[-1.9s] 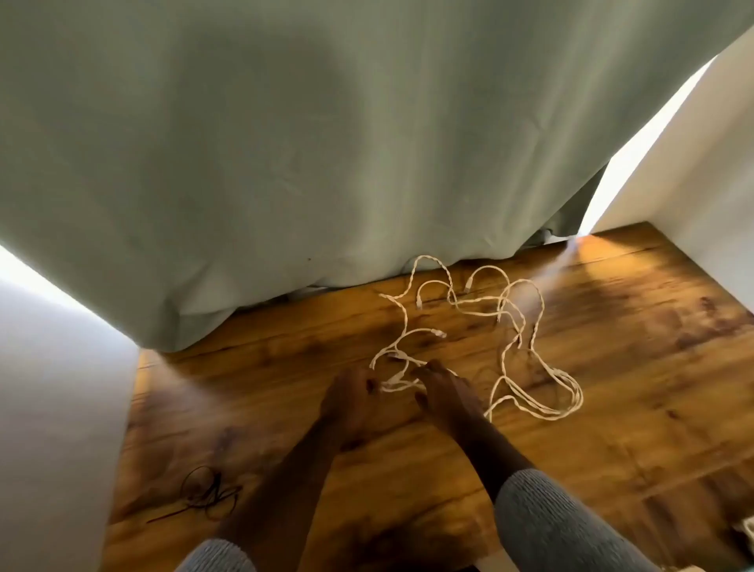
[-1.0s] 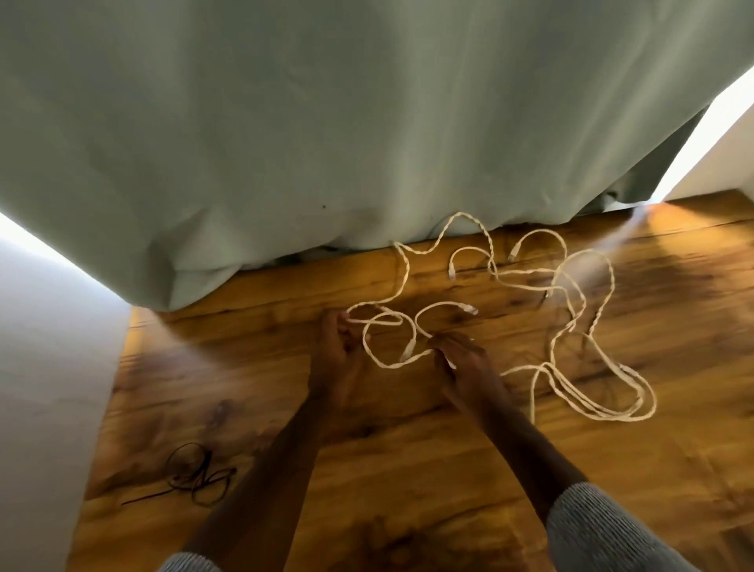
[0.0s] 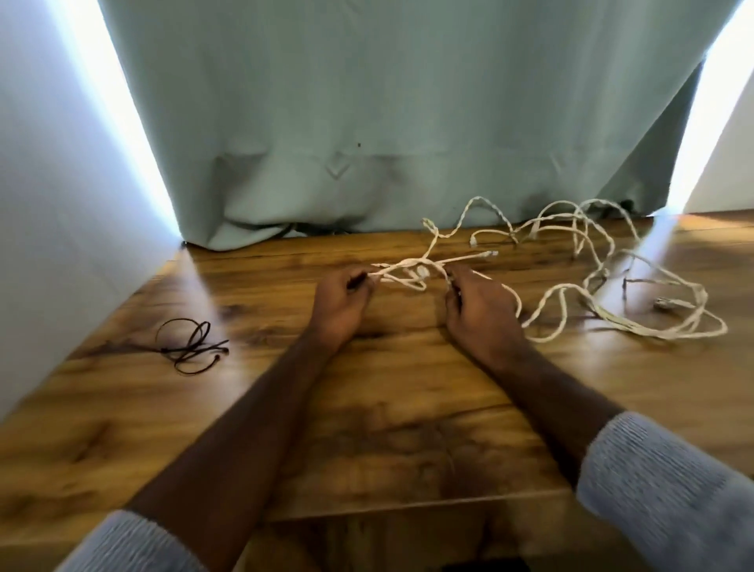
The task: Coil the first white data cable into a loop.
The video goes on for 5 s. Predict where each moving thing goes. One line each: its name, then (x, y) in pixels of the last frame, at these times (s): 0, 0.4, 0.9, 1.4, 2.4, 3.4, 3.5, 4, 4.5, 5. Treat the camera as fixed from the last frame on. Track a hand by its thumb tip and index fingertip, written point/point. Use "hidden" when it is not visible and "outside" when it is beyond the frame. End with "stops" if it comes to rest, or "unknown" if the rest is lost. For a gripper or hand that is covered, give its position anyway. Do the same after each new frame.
white twisted data cable: (530, 318) (536, 299) (442, 245) (450, 276) (519, 232) (490, 168) (492, 166) (525, 97) (558, 163) (491, 279)
left hand: (376, 279)/(380, 278) (347, 235)/(348, 263) (338, 235)/(337, 250) (308, 242)/(317, 250) (526, 232)/(521, 228) (409, 121)/(425, 138) (401, 131)/(415, 146) (408, 169)/(419, 182) (445, 223)/(449, 195) (442, 153)/(462, 137)
right hand: (449, 289)/(446, 277) (453, 273)/(448, 263) (438, 251)/(446, 248) (446, 284)/(450, 276) (528, 218)/(532, 183) (578, 268)/(569, 246) (595, 260)/(584, 246) (675, 83)/(661, 67) (712, 94)/(699, 90) (606, 145)/(607, 141)

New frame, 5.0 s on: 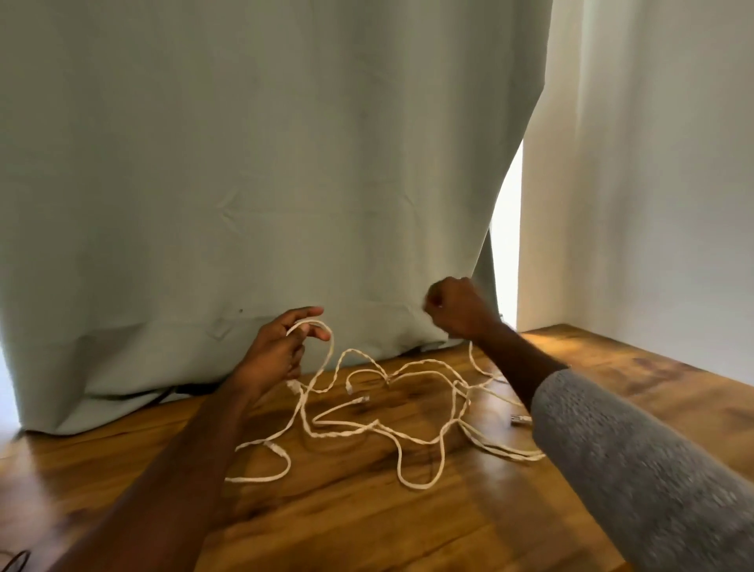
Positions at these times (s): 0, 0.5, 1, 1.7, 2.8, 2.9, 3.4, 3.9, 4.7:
white twisted data cable: (359, 429) (317, 423) (360, 407) (333, 421) (258, 392) (257, 389) (251, 384) (258, 402) (214, 410)
left hand: (305, 324)/(320, 311) (275, 363)/(286, 387) (221, 373)/(250, 373) (233, 381)/(254, 399) (240, 386)/(240, 410) (237, 386)/(238, 411) (236, 387)/(256, 400) (220, 381)/(258, 379) (193, 375)/(212, 368)
right hand: (427, 308)/(428, 305) (307, 363)/(310, 362) (271, 425)/(271, 411) (229, 444)/(231, 425) (264, 390)/(254, 398) (263, 387)/(254, 395) (263, 378)/(249, 382) (261, 393)/(261, 385) (246, 426)/(238, 419)

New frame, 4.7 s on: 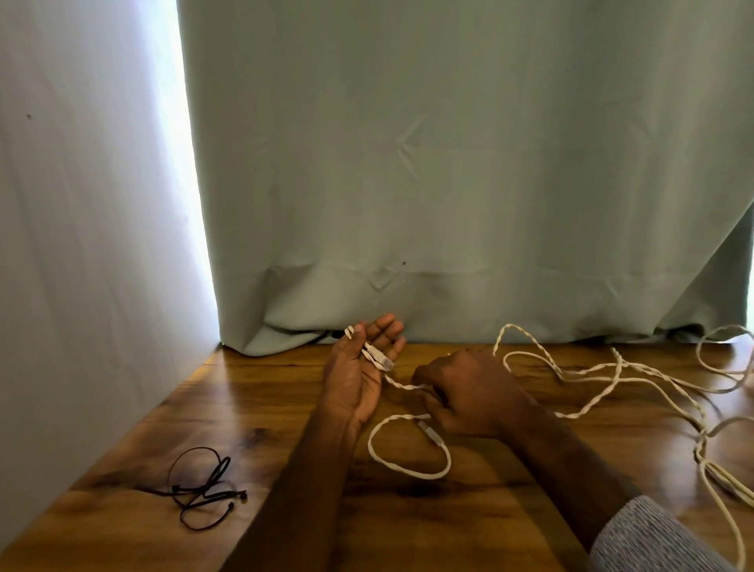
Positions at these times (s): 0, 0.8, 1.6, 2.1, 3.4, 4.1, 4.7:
white twisted data cable: (383, 366) (436, 377) (422, 354) (406, 346) (432, 382) (427, 372) (402, 347)
left hand: (363, 324)/(383, 320) (426, 348)/(425, 376) (394, 331)/(403, 350) (373, 325)/(402, 328) (421, 340)/(434, 376) (399, 335)/(399, 360) (375, 326)/(389, 331)
right hand: (417, 392)/(407, 381) (435, 342)/(426, 358) (439, 324)/(430, 359) (435, 357)/(434, 372) (430, 355)/(434, 346) (440, 328)/(428, 351) (435, 376)/(434, 366)

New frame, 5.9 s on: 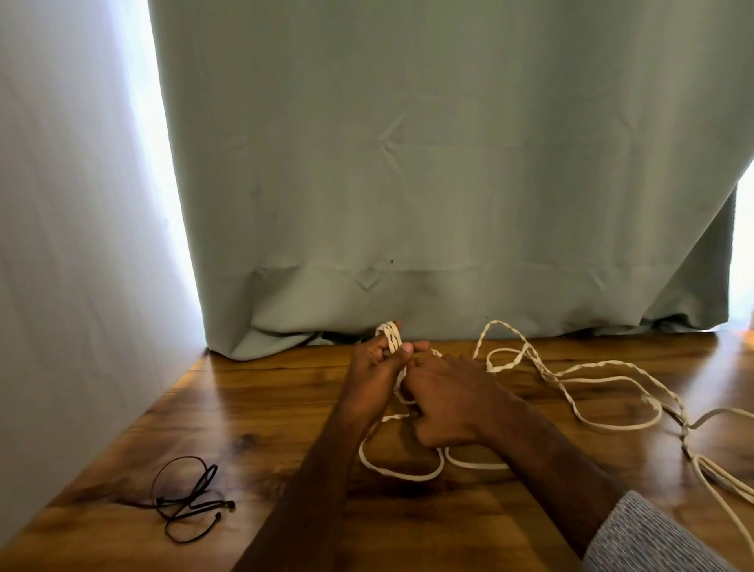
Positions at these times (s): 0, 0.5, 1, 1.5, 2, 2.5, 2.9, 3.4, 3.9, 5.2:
white twisted data cable: (392, 344) (414, 375) (420, 377) (419, 357) (425, 358) (427, 362) (399, 346) (379, 334) (366, 335) (359, 342)
white twisted data cable: (496, 322) (496, 322) (496, 322) (496, 322) (496, 322) (496, 322) (496, 322) (496, 322) (496, 322) (447, 358)
left hand: (407, 343)/(405, 318) (416, 339)/(429, 381) (399, 336)/(405, 369) (382, 322)/(397, 360) (399, 325)/(410, 354) (397, 323)/(406, 355) (356, 319)/(371, 340) (357, 322)/(375, 310) (350, 318)/(362, 307) (359, 329)/(374, 332)
right hand: (408, 414)/(413, 399) (416, 371)/(431, 363) (425, 344)/(418, 347) (430, 331)/(419, 361) (433, 317)/(433, 361) (431, 321)/(428, 358) (460, 340)/(456, 349) (450, 373)/(436, 347) (433, 373)/(411, 350) (440, 375)/(431, 342)

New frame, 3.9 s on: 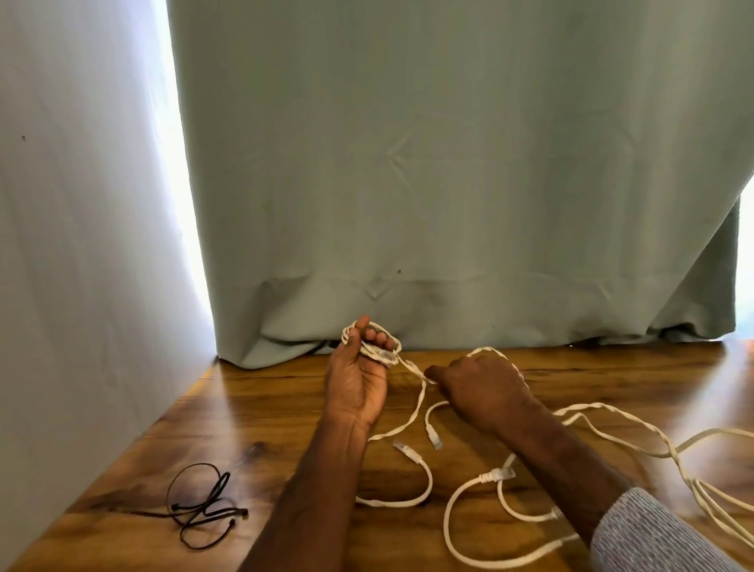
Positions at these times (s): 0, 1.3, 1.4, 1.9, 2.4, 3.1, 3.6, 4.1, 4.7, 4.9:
white twisted data cable: (375, 344) (369, 351) (364, 351) (388, 354) (403, 354) (396, 351) (399, 357) (403, 363) (435, 382) (436, 376)
white twisted data cable: (485, 349) (459, 368) (461, 364) (470, 335) (470, 339) (560, 402) stops
left hand: (360, 327)/(372, 317) (368, 339)/(382, 341) (363, 341)/(378, 341) (386, 349)/(400, 350) (397, 354)/(411, 351) (389, 340)/(405, 350) (381, 334)/(388, 344) (355, 317)/(382, 356) (396, 315)/(420, 367) (417, 330)/(423, 359)
right hand: (441, 382)/(419, 359) (449, 384)/(439, 351) (456, 388)/(450, 365) (464, 344)/(479, 339) (464, 341)/(465, 341) (457, 305)/(428, 303) (424, 347)/(416, 340) (421, 356)/(412, 364) (442, 325)/(440, 334) (446, 323)/(444, 331)

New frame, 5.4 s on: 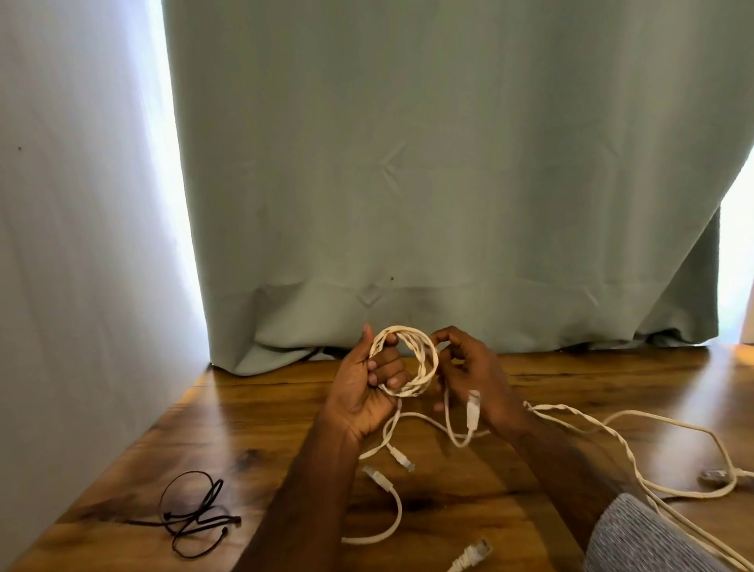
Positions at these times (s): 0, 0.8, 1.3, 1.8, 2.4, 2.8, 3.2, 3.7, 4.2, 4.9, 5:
white twisted data cable: (405, 361) (381, 345) (382, 346) (401, 349) (417, 366) (427, 379) stops
left hand: (373, 326)/(398, 342) (356, 329)/(379, 319) (377, 325)/(393, 323) (404, 345)/(418, 356) (409, 340)/(433, 374) (409, 334)/(430, 385) (413, 350)/(433, 377) (408, 345)/(421, 386) (430, 363)/(439, 381) (411, 345)/(433, 384) (417, 353)/(432, 381)
right hand: (434, 353)/(428, 342) (415, 388)/(401, 393) (382, 414)/(376, 405) (408, 357)/(399, 374) (415, 348)/(417, 351) (448, 333)/(440, 369) (448, 336)/(436, 361) (446, 327)/(418, 366) (446, 332)/(434, 371) (446, 338)/(439, 374) (442, 341)/(436, 375)

